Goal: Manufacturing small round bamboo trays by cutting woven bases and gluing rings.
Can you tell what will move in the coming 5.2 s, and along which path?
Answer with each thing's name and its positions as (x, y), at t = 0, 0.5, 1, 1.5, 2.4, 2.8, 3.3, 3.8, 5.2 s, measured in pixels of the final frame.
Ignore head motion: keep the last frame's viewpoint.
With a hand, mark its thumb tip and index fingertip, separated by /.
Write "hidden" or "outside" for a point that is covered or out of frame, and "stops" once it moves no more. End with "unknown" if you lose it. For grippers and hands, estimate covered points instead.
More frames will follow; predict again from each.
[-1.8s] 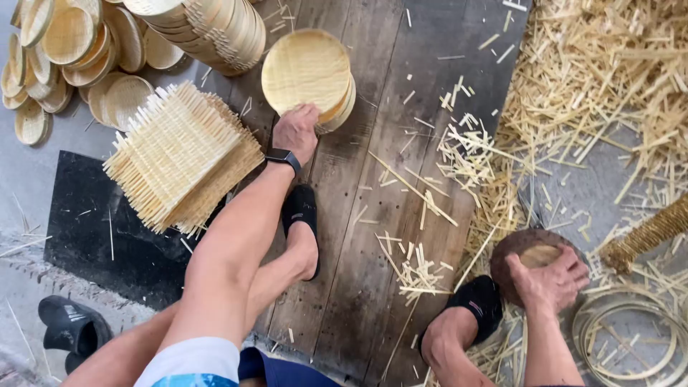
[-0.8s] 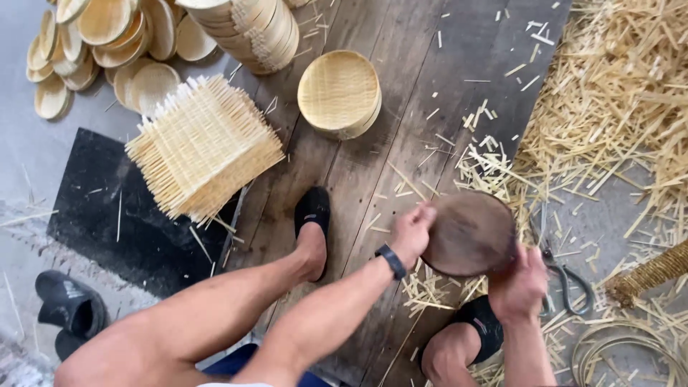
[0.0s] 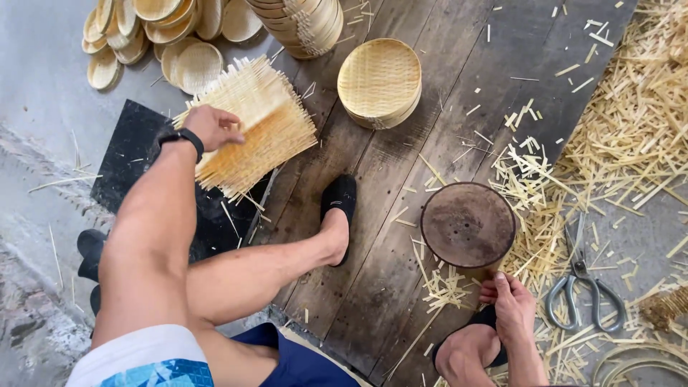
woven bamboo base: (237, 111) (251, 111) (253, 109) (365, 41) (474, 221) (474, 216) (470, 216) (482, 226) (482, 226)
thin bamboo ring: hidden hidden hidden hidden hidden hidden hidden outside (500, 336)
left hand: (241, 140)/(235, 122) (270, 174)/(260, 137) (255, 161)/(243, 127) (312, 94)/(329, 72) (426, 207)/(420, 195) (435, 246)/(416, 245) (437, 254)/(436, 253) (432, 271)/(423, 284) (506, 223)/(491, 287)
right hand: (498, 275)/(490, 278) (500, 278)/(493, 277) (504, 276)/(497, 278) (531, 267)/(514, 264) (513, 242)/(520, 238) (511, 241)/(519, 237) (547, 256)/(566, 255) outside (501, 288)/(502, 279)

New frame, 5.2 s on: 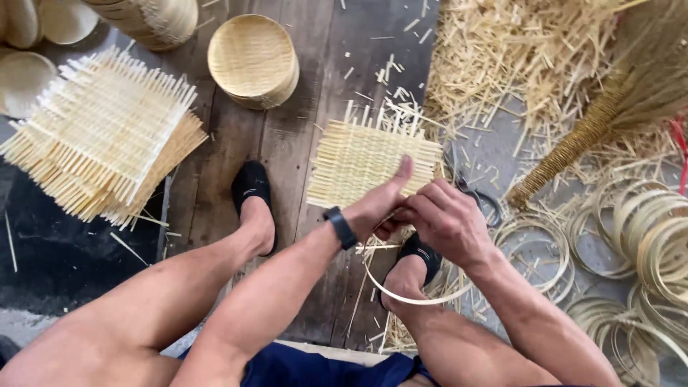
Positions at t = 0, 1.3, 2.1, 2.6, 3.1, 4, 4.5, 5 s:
woven bamboo base: (372, 167) (372, 167) (372, 167) (372, 167) (372, 167) (389, 166) (377, 166) (376, 176)
thin bamboo ring: (419, 253) (391, 187) (374, 169) (373, 175) (375, 174) (384, 170) (378, 172) (375, 180)
left hand: (397, 157)/(401, 216) (361, 131)/(352, 151) (334, 158)/(334, 154) (333, 168)/(332, 160) (337, 166)/(332, 161) (380, 133)/(389, 132) (374, 132)/(382, 137) (376, 128)/(375, 129)
right hand: (409, 214)/(408, 206) (446, 155)/(458, 179) (412, 175)/(418, 169) (412, 173)/(418, 168) (413, 173)/(417, 170) (366, 204)/(364, 215) (392, 145)/(398, 133) (395, 138)/(399, 147)

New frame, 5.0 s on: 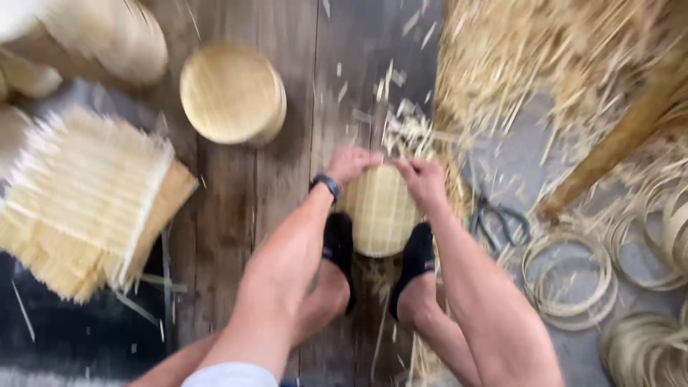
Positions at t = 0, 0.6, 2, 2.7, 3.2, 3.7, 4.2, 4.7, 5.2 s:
round dark wooden mold: hidden hidden (388, 203) (391, 198) (396, 200) (407, 203) (414, 205) (409, 209) (408, 205)
woven bamboo base: (382, 207) (389, 215) (410, 209) (407, 202) (414, 205) (432, 208) (439, 209) (434, 212) (431, 208)
large metal scissors: (484, 206) (484, 206) (476, 213) (475, 250) (481, 250) (465, 224) (476, 207) (458, 203) (459, 199)
left hand: (378, 152)/(378, 151) (363, 161)/(353, 174) (413, 225)/(408, 185) (377, 174)/(365, 165) (377, 179)/(358, 162) (425, 224)/(409, 174) (424, 231)/(420, 180) (420, 239)/(426, 188) (424, 230)/(424, 185)
right hand: (401, 160)/(405, 169) outside/(687, 351) (472, 255)/(474, 245) (458, 263)/(473, 247) (462, 269)/(489, 260) (464, 245)/(477, 228) (467, 222)/(488, 211) (453, 216)/(479, 204) (457, 215)/(480, 204)

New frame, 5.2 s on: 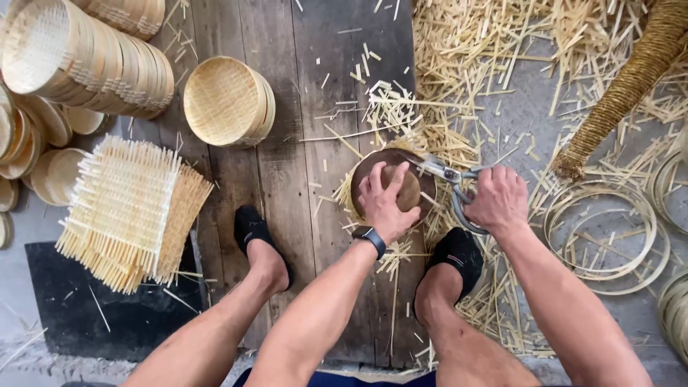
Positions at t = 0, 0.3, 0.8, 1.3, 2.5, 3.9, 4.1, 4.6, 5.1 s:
round dark wooden mold: (393, 188) (392, 189) (388, 195) (391, 195) (387, 193) (386, 196) (391, 208) (394, 203) (396, 218)
woven bamboo base: (390, 188) (389, 189) (386, 195) (389, 192) (387, 192) (386, 197) (393, 206) (395, 201) (397, 217)
thin bamboo ring: hidden hidden hidden hidden hidden (386, 197) (393, 206) (395, 201) (397, 217)
large metal scissors: (450, 175) (457, 175) (448, 181) (446, 178) (447, 179) (494, 169) (493, 169) (490, 173) (490, 173)
left hand: (416, 212)/(406, 166) (410, 217)/(413, 171) (392, 229)/(416, 189) (399, 230)/(410, 180) (403, 215)/(374, 168) (411, 220)/(393, 173) (372, 177)/(356, 163) (390, 159)/(385, 157) (360, 209)/(356, 206)
right hand: (460, 193)/(488, 178) (466, 190)/(494, 175) (459, 194)/(488, 177) (457, 198)/(484, 179) (456, 196)/(486, 181) (487, 191)/(519, 198) (486, 200)/(502, 186) (425, 183)/(429, 183) (435, 224)/(434, 224)

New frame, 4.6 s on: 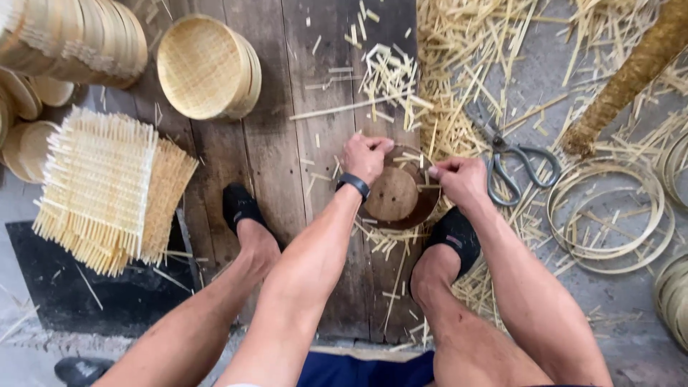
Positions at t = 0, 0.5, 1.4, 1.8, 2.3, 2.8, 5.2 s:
round dark wooden mold: (396, 191) (397, 207) (394, 181) (419, 211) (480, 213) (474, 222) hidden
woven bamboo base: (397, 189) (398, 208) (395, 184) (410, 200) (364, 186) (365, 173) (196, 90)
thin bamboo ring: (397, 189) (398, 208) (395, 184) (410, 200) (364, 186) (365, 173) (196, 90)
woven bamboo base: (99, 177) (99, 177) (99, 177) (99, 177) (99, 177) (99, 177) (383, 193)
left hand: (392, 143)/(386, 141) (359, 197)/(354, 193) (373, 207)/(374, 203) (404, 223)/(397, 187) (323, 151)/(336, 162) (360, 216)/(375, 199) (372, 251)/(389, 238)
right hand: (430, 170)/(434, 169) (439, 214)/(438, 214) (431, 206)/(428, 208) (405, 219)/(440, 189) (502, 233)/(503, 191) (495, 236)/(495, 208) (458, 192)/(436, 185)

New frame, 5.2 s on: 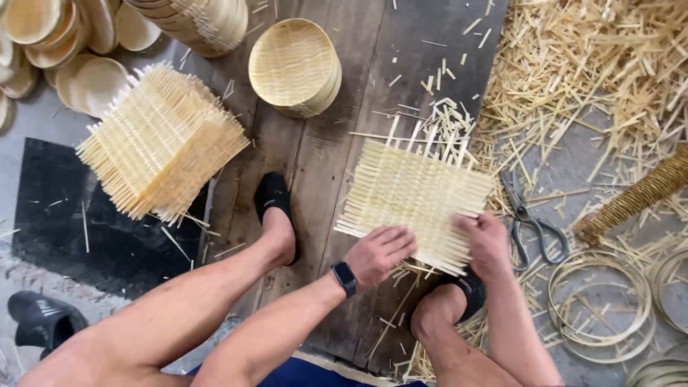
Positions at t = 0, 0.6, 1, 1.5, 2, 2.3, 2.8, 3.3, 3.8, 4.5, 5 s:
thin bamboo ring: hidden hidden hidden (624, 277) (495, 243) (456, 219) (444, 192) (420, 195) (420, 194) (418, 197) (415, 211)
left hand: (395, 246)/(415, 238) (369, 186)/(361, 173) (369, 185)/(348, 162) (410, 180)/(403, 158) (442, 156)/(437, 182) (415, 151)/(398, 174) (380, 145)/(385, 165) (377, 180)/(376, 178) (379, 182)/(375, 176) (377, 186)/(374, 182) (380, 186)/(380, 181)
right hand: (482, 215)/(461, 207) (446, 210)/(454, 207) (526, 242)/(548, 241) (623, 306)/(618, 299) (610, 205)/(573, 227) (550, 177)/(547, 212) (527, 176)/(515, 205) (464, 203)/(470, 196) (463, 206)/(471, 202) (462, 207)/(467, 205) (446, 221)/(451, 222)

